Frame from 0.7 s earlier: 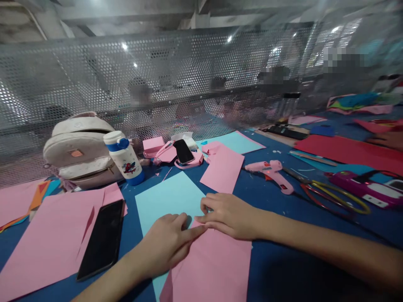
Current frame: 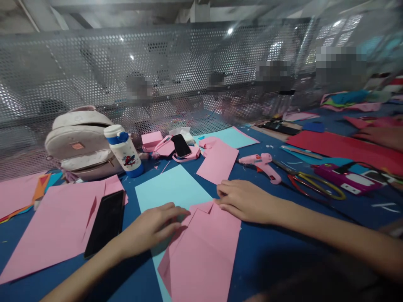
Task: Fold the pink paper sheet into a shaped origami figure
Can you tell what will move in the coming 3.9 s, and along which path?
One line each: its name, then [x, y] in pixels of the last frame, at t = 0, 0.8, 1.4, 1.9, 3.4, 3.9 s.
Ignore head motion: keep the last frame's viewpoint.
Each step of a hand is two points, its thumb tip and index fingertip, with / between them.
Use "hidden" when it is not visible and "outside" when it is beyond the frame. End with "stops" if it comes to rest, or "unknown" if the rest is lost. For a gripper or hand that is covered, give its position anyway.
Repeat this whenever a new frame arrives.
creased pink origami paper: [201, 253] [193, 249] [193, 239] [195, 238] [187, 223] [181, 220]
left hand: [180, 223]/[189, 218] [161, 213]/[164, 216] [168, 226]/[176, 213] [164, 237]/[172, 224] [171, 198]/[173, 197] [167, 200]/[166, 192]
right hand: [219, 202]/[223, 208] [190, 217]/[179, 213] [189, 216]/[175, 205] [187, 216]/[174, 207] [194, 181]/[202, 182] [191, 192]/[187, 179]

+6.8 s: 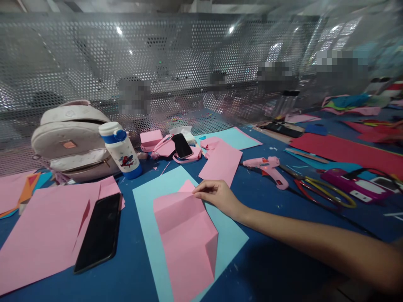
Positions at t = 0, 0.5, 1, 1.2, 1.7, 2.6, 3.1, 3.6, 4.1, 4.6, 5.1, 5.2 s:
creased pink origami paper: [187, 242] [188, 241] [190, 230] [190, 239] [190, 236] [176, 191] [177, 183] [174, 186] [178, 186] [177, 185] [177, 187] [176, 189]
right hand: [194, 194]/[194, 194] [194, 194]/[194, 194] [194, 197]/[191, 190] [193, 200]/[189, 187] [193, 195]/[194, 193] [198, 191]/[202, 180] [194, 194]/[193, 196] [196, 191]/[202, 191] [197, 193]/[195, 185] [197, 191]/[197, 192] stops

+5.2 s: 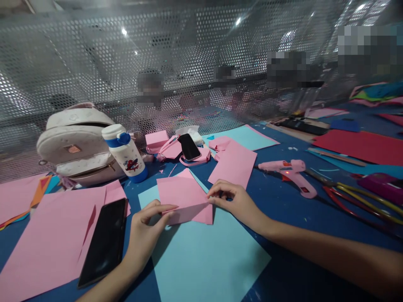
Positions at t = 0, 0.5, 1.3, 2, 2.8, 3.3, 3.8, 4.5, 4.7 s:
creased pink origami paper: [184, 198] [186, 203] [179, 215] [176, 209] [182, 208] [181, 211] [185, 212] [187, 232] [210, 276]
left hand: [172, 211]/[176, 207] [172, 211]/[175, 213] [155, 205]/[163, 193] [185, 245]/[191, 222] [178, 244]/[191, 236] [189, 276]/[184, 248] unknown
right hand: [206, 198]/[207, 198] [205, 210]/[204, 207] [216, 197]/[206, 195] [210, 213]/[195, 205] [209, 219]/[207, 226] [206, 257]/[196, 228] [213, 258]/[218, 215] [200, 215]/[185, 192] [182, 218]/[172, 191]

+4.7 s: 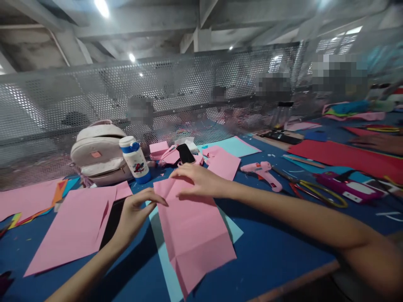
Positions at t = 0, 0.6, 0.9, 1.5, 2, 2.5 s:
creased pink origami paper: [194, 231] [207, 228] [209, 228] [208, 227] [210, 228] [211, 222]
left hand: [157, 201]/[166, 206] [173, 210]/[177, 202] [174, 215]/[179, 216] [177, 238]/[184, 223] [178, 235]/[183, 224] [181, 223]/[184, 207]
right hand: [177, 196]/[170, 179] [187, 198]/[184, 203] [190, 207]/[187, 212] [199, 206]/[192, 203] [206, 196]/[204, 199] [204, 196]/[202, 197]

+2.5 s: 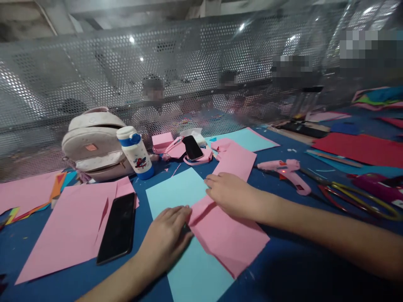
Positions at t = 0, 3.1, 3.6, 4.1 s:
creased pink origami paper: [227, 233] [199, 210] [203, 209] [206, 202]
right hand: [217, 199]/[215, 200] [227, 242]/[226, 250] [246, 228]/[248, 234] [228, 212]/[230, 218]

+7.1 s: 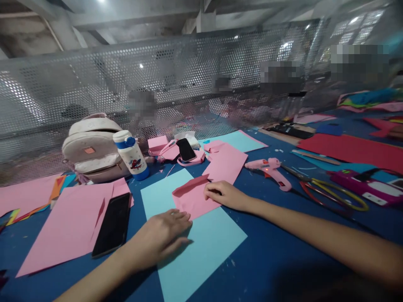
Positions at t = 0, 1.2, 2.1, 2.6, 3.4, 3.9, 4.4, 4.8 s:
creased pink origami paper: [195, 199] [192, 219] [192, 217] [192, 217] [192, 216] [192, 216] [184, 214] [185, 216]
left hand: [187, 239]/[196, 224] [168, 234]/[179, 225] [171, 245]/[177, 217] [171, 240]/[177, 217] [164, 229]/[178, 216] [164, 228]/[176, 217] [151, 209]/[162, 204] [150, 202]/[151, 205]
right hand: [206, 194]/[207, 200] [213, 190]/[198, 179] [211, 193]/[198, 190] [211, 193]/[200, 192] [213, 194]/[200, 192] [213, 193]/[200, 192] [209, 184]/[200, 179] [205, 189]/[201, 180]

